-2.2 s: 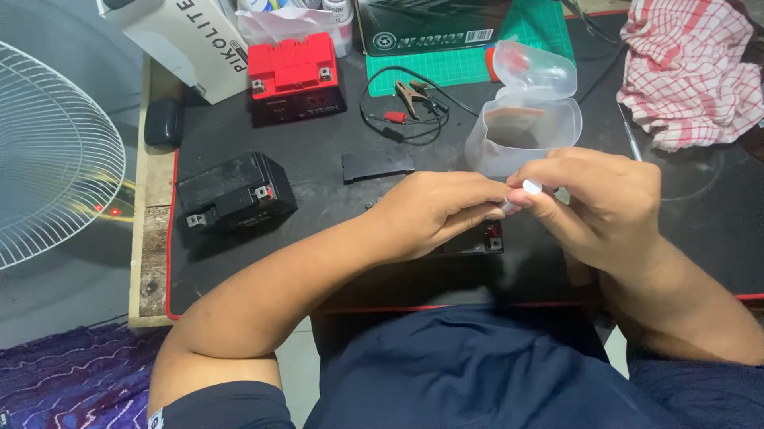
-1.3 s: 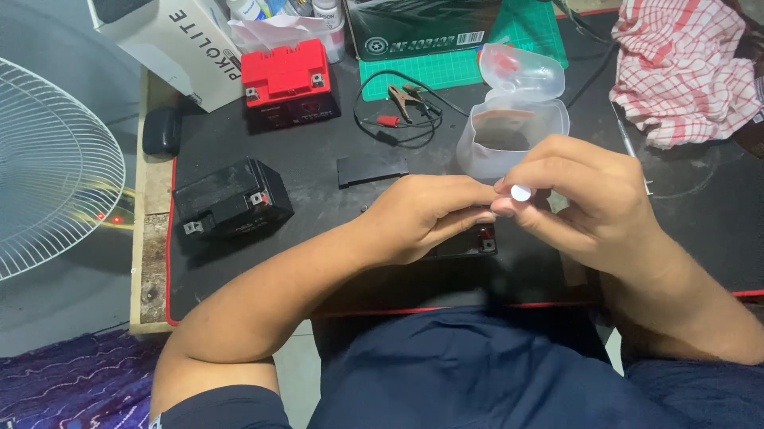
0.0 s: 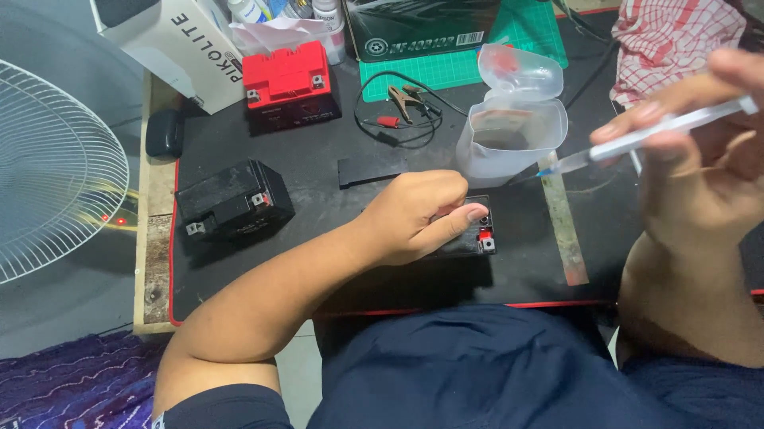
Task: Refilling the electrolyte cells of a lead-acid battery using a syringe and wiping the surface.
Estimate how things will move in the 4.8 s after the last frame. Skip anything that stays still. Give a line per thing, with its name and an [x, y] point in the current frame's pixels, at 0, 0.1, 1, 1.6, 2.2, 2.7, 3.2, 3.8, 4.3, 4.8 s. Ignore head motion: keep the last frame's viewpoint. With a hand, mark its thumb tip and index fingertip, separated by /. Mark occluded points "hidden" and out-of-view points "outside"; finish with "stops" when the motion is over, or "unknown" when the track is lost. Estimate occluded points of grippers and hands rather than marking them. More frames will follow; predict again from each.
clear syringe with blue needle hub: [639, 139] [659, 123] [639, 109] [624, 115] [646, 113] [622, 181] [562, 200] [537, 197] [508, 201] [503, 203]
left hand: [479, 211]/[435, 216] [477, 211]/[437, 218] [478, 212]/[436, 219] [479, 212]/[437, 219] [477, 211]/[435, 219] [473, 207]/[433, 217] [472, 204]/[434, 215] [477, 205]/[442, 214] [478, 208]/[444, 214] [477, 208]/[459, 212]
right hand: [663, 131]/[716, 60] [706, 111]/[674, 99] [660, 96]/[706, 52] [666, 98]/[686, 63] [714, 99]/[734, 67] [666, 185]/[714, 151] [566, 208]/[600, 178] [540, 198]/[576, 171] [501, 201]/[521, 183] [491, 212]/[508, 192]

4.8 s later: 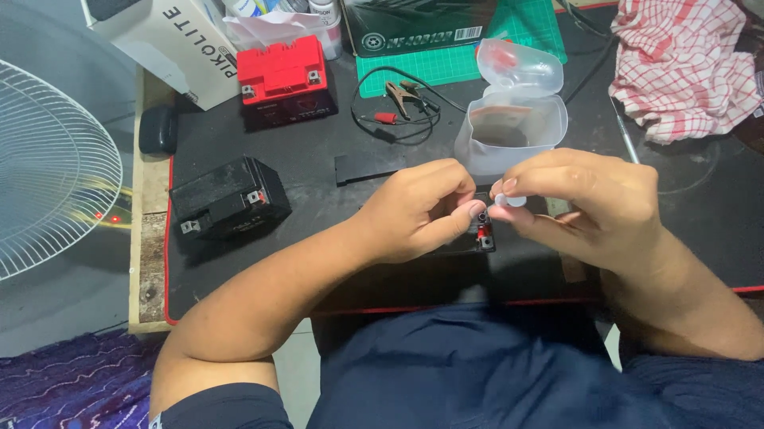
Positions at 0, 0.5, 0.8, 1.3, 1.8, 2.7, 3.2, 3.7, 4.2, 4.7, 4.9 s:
left hand: [476, 205]/[458, 209] [474, 206]/[468, 208] [482, 222]/[488, 200] [482, 218]/[494, 195] [486, 218]/[498, 205] [487, 219]/[504, 203] [486, 219]/[503, 203] [486, 220]/[502, 200] [477, 209]/[497, 197] [471, 198]/[496, 191] [470, 195]/[493, 191]
right hand: [491, 209]/[508, 189] [484, 212]/[496, 194] [486, 210]/[497, 199] [489, 211]/[500, 194] [498, 205]/[504, 197] [512, 200]/[516, 182] [512, 201]/[516, 182] [510, 200]/[514, 183] [498, 195]/[504, 171] stops

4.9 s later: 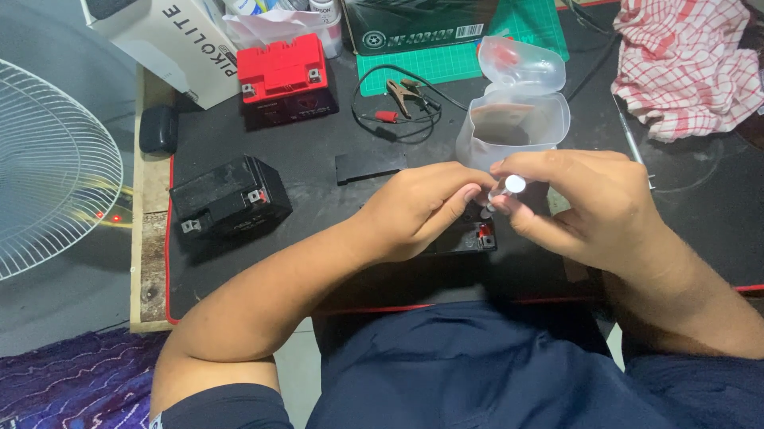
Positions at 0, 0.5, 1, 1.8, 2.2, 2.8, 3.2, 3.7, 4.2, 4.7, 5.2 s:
clear syringe with blue needle hub: [500, 195] [517, 192] [654, 128] [655, 107] [644, 104] [631, 105] [612, 105] [605, 110] [599, 112] [591, 116] [586, 121]
left hand: [471, 194]/[494, 190] [470, 191]/[490, 194] [450, 199]/[463, 203] [440, 207]/[463, 205] [440, 209]/[464, 204] [439, 209]/[460, 210] stops
right hand: [498, 195]/[504, 175] [522, 184]/[522, 183] [742, 98]/[705, 92] [725, 81]/[696, 80] outside/[661, 87] [758, 70]/[688, 67] [710, 79]/[667, 65] [694, 74]/[682, 66] [674, 81]/[679, 69] [656, 91]/[683, 75] [645, 119]/[660, 99]

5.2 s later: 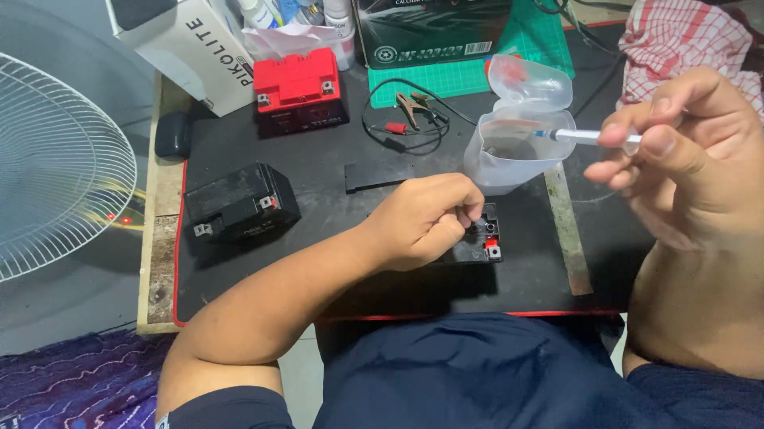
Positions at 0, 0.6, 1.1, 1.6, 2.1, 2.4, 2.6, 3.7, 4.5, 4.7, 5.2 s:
clear syringe with blue needle hub: [591, 137] [587, 145] [602, 129] [596, 133] [598, 148] [639, 133] [689, 146] [509, 216] [505, 215] [504, 213] [518, 220]
left hand: [446, 218]/[467, 220] [447, 218]/[467, 222] [448, 219]/[466, 221] [447, 220]/[465, 222] [447, 218]/[467, 221] [447, 218]/[467, 221] [444, 219]/[465, 220] [471, 221]/[479, 217] [488, 227]/[504, 216] [490, 225]/[502, 215] [493, 233]/[502, 224]
right hand: [648, 137]/[662, 118] [645, 144]/[657, 114] [667, 113]/[677, 101] [661, 123]/[680, 108] [673, 125]/[666, 112] [689, 158]/[716, 101] outside/[750, 189] [512, 230]/[505, 218] [508, 224]/[499, 211] [508, 221]/[498, 210] [516, 228]/[506, 219]

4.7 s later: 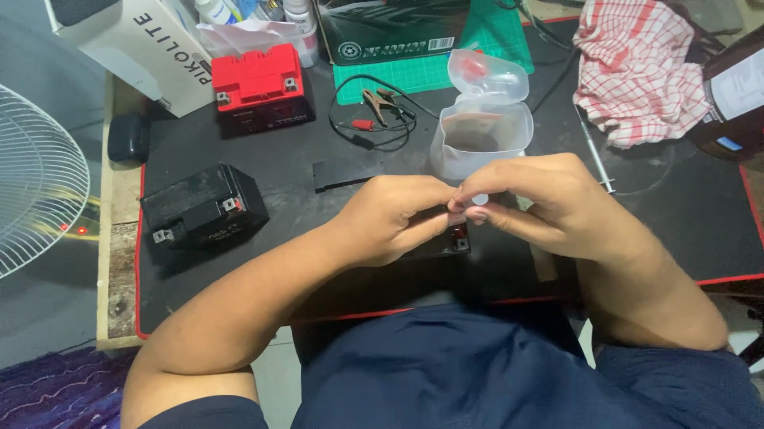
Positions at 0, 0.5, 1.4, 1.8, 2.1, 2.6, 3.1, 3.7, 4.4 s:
left hand: [455, 218]/[466, 208] [459, 225]/[467, 217] [474, 226]/[470, 206] [470, 223]/[473, 205] [468, 223]/[478, 205] [470, 222]/[472, 204] [466, 220]/[473, 205] [467, 222]/[475, 201] [463, 217]/[475, 192]
right hand: [471, 213]/[461, 202] [478, 219]/[468, 211] [496, 207]/[490, 198] [496, 197]/[507, 195] [498, 199]/[497, 201] [512, 200]/[491, 195] [510, 197]/[486, 197] [515, 198]/[488, 193] [470, 207]/[453, 167]

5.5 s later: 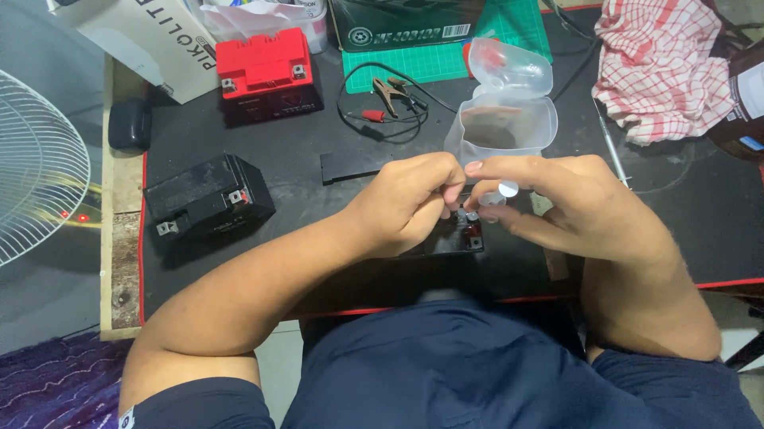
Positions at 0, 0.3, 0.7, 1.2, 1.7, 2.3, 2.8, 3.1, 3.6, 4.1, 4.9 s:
clear syringe with blue needle hub: [492, 199] [497, 198] [493, 198] [485, 203] [489, 202] [489, 203] [488, 204] [486, 201] [486, 200] [491, 207] [491, 216]
left hand: [428, 194]/[445, 201] [424, 197]/[445, 200] [427, 197]/[445, 201] [427, 197]/[447, 200] [477, 219]/[476, 196] [480, 219]/[485, 201] [482, 221]/[485, 203] [476, 213]/[492, 196] [477, 215]/[492, 195] [468, 194]/[489, 195] [470, 195]/[487, 198]
right hand: [487, 210]/[474, 171] [491, 212]/[481, 168] [492, 212]/[481, 174] [491, 202]/[475, 194] [485, 210]/[474, 185] [496, 202]/[491, 185] [490, 209]/[486, 190] [497, 207]/[488, 196] [496, 203]/[492, 194] [498, 205]/[499, 194] [504, 220]/[496, 212]

